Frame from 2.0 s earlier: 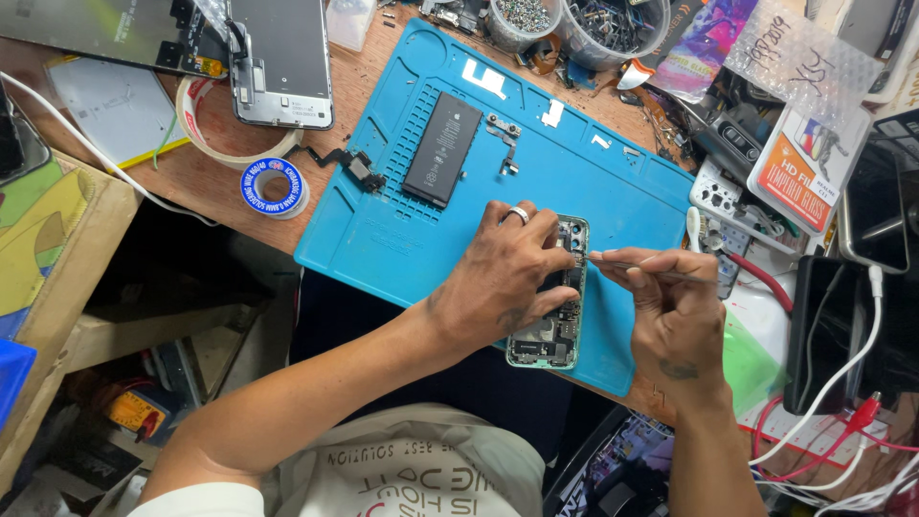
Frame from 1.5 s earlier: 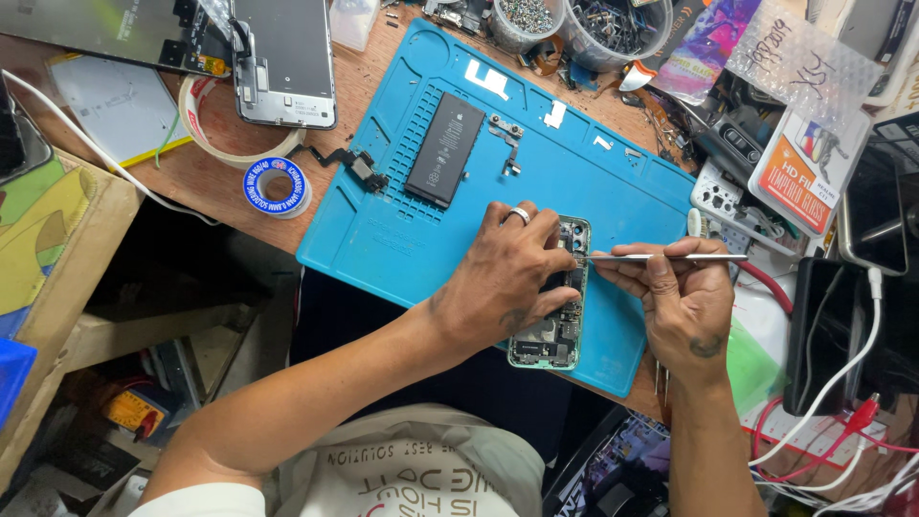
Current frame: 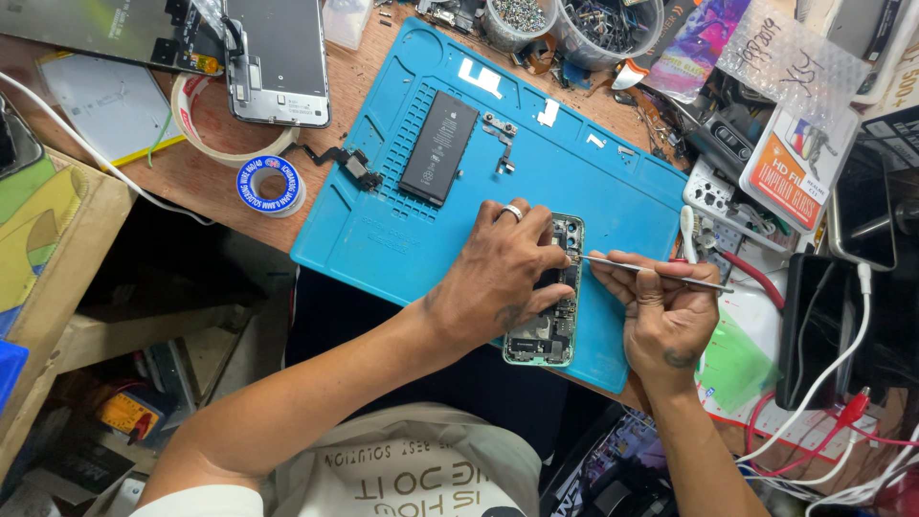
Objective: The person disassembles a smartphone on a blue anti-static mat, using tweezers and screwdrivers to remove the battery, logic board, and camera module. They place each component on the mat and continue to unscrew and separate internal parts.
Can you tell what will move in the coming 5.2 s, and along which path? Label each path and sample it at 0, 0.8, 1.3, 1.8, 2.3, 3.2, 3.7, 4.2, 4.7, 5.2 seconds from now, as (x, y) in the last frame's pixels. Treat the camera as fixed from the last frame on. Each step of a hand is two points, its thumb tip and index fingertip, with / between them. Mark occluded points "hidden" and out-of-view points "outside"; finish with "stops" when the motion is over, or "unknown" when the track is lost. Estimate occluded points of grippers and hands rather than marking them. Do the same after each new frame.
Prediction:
metal tweezers: (658, 273) (655, 275) (651, 277) (650, 275) (638, 263) (645, 265) (714, 256) (624, 258) (637, 260) (637, 260)
left hand: (569, 301)/(561, 268) (568, 302)/(562, 265) (566, 300)/(548, 262) (565, 300)/(547, 260) (563, 299)/(547, 261) (566, 300)/(549, 261) (552, 273)/(547, 261) (553, 274)/(544, 270) (569, 315)/(560, 278) (567, 308)/(564, 276)
right hand: (644, 267)/(660, 263) (645, 272)/(663, 266) (631, 271)/(652, 269) (626, 268)/(646, 264) (619, 266)/(634, 253) (641, 268)/(650, 260) (696, 249)/(735, 215) (612, 255)/(624, 241) (588, 288)/(587, 276) (580, 286)/(584, 277)

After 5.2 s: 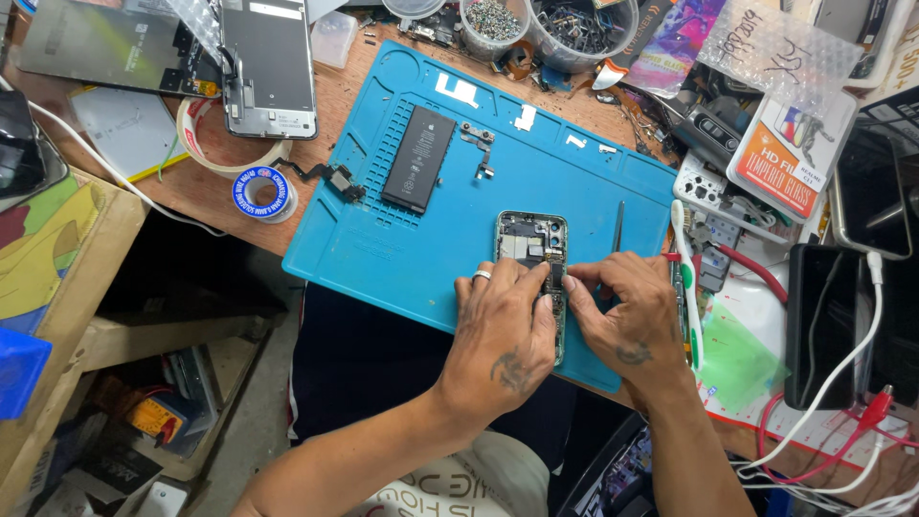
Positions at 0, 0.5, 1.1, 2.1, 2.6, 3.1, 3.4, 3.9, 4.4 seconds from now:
metal tweezers: (616, 247) (616, 247) (616, 247) (602, 285) (646, 293) (647, 292) (637, 300) (639, 284) (644, 283)
left hand: (549, 304)/(549, 273) (544, 309)/(535, 255) (537, 298)/(539, 249) (533, 301)/(540, 253) (538, 306)/(547, 254) (536, 312)/(551, 246) (534, 314)/(552, 239) (537, 318)/(557, 238) (559, 312)/(567, 287)
right hand: (568, 283)/(572, 273) (566, 282)/(570, 270) (612, 260)/(631, 245) (594, 284)/(597, 278) (629, 296)/(643, 282) (632, 294)/(644, 279) (619, 303)/(635, 291) (630, 287)/(636, 275) (630, 288)/(637, 271)

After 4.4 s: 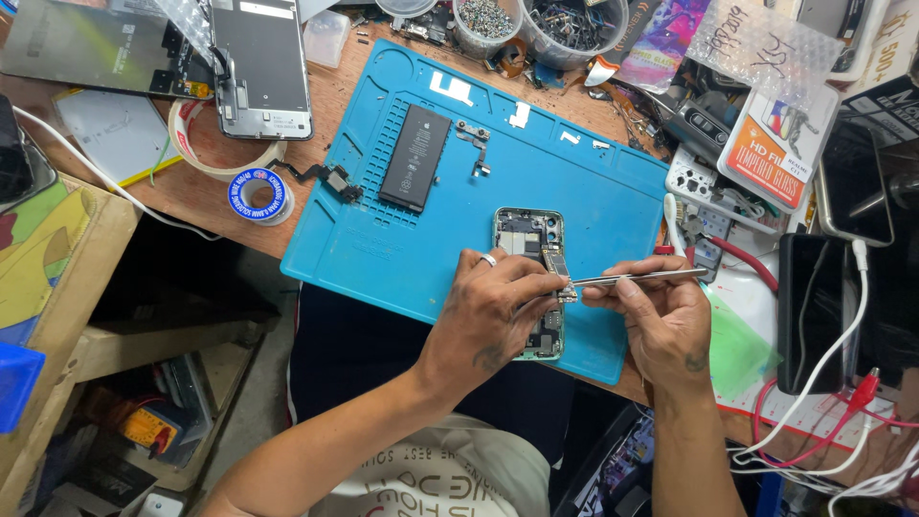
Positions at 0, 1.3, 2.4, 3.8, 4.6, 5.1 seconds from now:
phone logic board: (560, 274) (573, 236) (590, 153) (594, 142) (604, 151) (607, 154)
left hand: (557, 308)/(564, 282) (548, 284)/(564, 245) (366, 462)/(359, 461) (445, 254)/(461, 252) (439, 257)/(454, 257) (435, 257)/(450, 257)
right hand: (625, 283)/(632, 265) (586, 273)/(599, 262) (570, 176)/(596, 178) (582, 157)/(614, 159) (620, 129)/(631, 132) (594, 114)/(633, 118)

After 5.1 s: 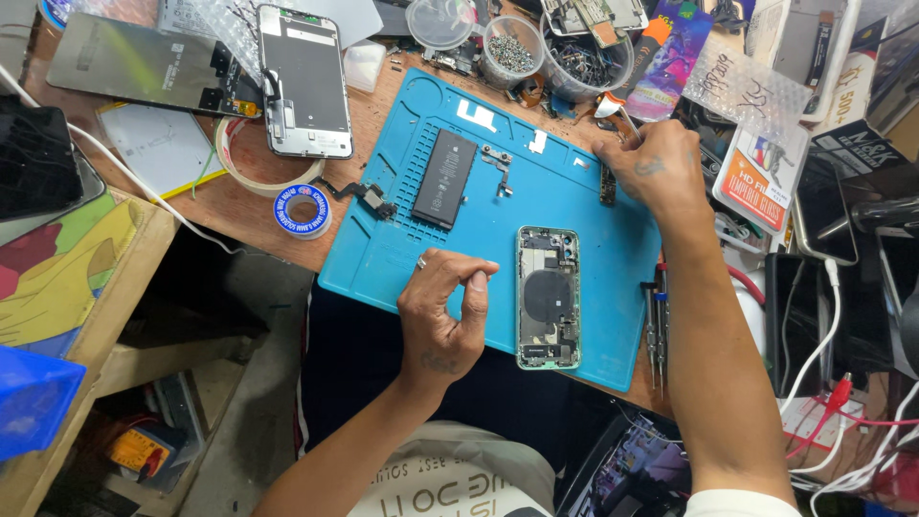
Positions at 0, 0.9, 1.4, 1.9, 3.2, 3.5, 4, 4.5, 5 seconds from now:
metal tweezers: hidden (571, 132) hidden hidden (633, 264) (635, 261) (636, 274) stops
phone logic board: (607, 181) (543, 189) (528, 193) stops
left hand: (478, 271)/(490, 271) (478, 272)/(488, 271) (478, 273)/(490, 272) (502, 283)/(502, 266) (574, 303)/(568, 253) (579, 288)/(576, 255) (545, 267)/(556, 253) (539, 256)/(546, 244) (529, 246)/(549, 225)
right hand: (597, 146)/(629, 150) (547, 151)/(569, 172) (535, 162)/(558, 176) (581, 157)/(584, 150) (609, 263)/(626, 256) (608, 258)/(626, 249) (686, 296)/(693, 280) (642, 323)/(660, 320) (663, 277)/(674, 275)

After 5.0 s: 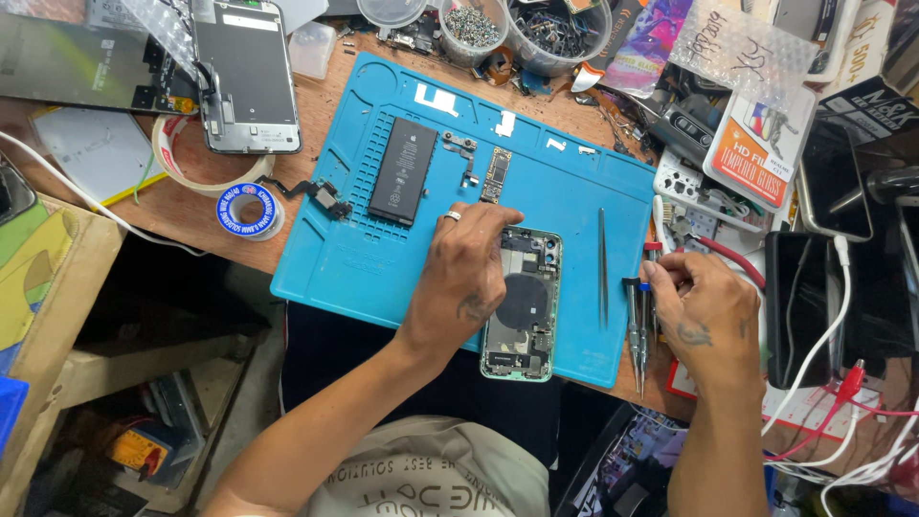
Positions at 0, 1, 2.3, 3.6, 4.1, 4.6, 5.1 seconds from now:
blue-capped screwdriver: (643, 330) (649, 304) (717, 293) (619, 267) (644, 271) (642, 279) (672, 286)
left hand: (493, 240)/(515, 217) (494, 234)/(519, 205) (491, 231)/(512, 207) (495, 253)/(507, 232) stops
right hand: (650, 266)/(663, 262) (657, 291)/(671, 278) (740, 276)/(753, 259) (607, 267)/(618, 251) (626, 264)/(636, 252) (642, 284)/(633, 257) (663, 276)/(668, 256)

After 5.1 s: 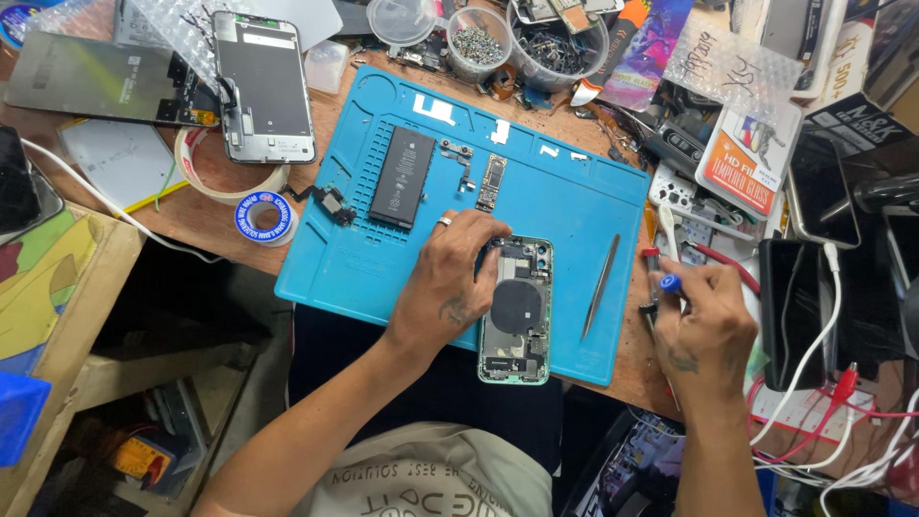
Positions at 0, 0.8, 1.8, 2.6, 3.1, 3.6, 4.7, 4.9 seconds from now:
blue-capped screwdriver: (668, 292) (660, 225) (569, 230) (560, 226) (569, 227) (568, 221) (584, 220) (584, 220)
left hand: (495, 254)/(503, 234) (480, 247)/(502, 219) (482, 248)/(502, 222) (482, 247)/(501, 221) (498, 258)/(505, 226) (501, 258)/(507, 227) (515, 263)/(512, 234) (524, 257)/(519, 245)
right hand: (659, 282)/(664, 262) (626, 221)/(645, 213) (539, 237)/(581, 186) (540, 248)/(568, 189) (551, 232)/(576, 190) (560, 226)/(587, 176) (571, 230)/(615, 180) (573, 227)/(615, 177)

